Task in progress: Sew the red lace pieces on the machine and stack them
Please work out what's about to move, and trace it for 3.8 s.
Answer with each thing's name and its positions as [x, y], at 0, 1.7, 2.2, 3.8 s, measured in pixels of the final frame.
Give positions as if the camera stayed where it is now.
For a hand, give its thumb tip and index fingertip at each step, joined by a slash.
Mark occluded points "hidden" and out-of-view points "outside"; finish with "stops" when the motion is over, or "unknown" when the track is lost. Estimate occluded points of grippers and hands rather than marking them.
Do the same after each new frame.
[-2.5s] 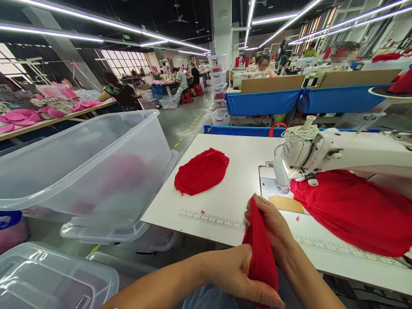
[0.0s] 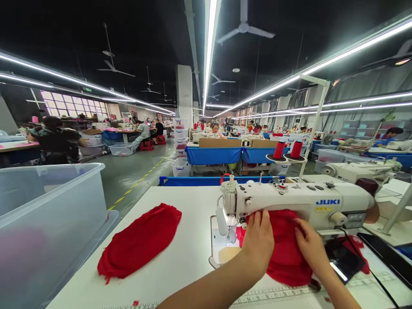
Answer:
red lace piece: [283, 243] [243, 252] stops
red lace piece: [140, 241] [133, 251] [198, 301] [196, 285]
left hand: [268, 234]/[274, 222] [165, 220]/[163, 230] [186, 242]/[189, 255] unknown
right hand: [291, 224]/[287, 222] outside/[183, 302] [212, 269]/[213, 263] [206, 286]/[207, 282]

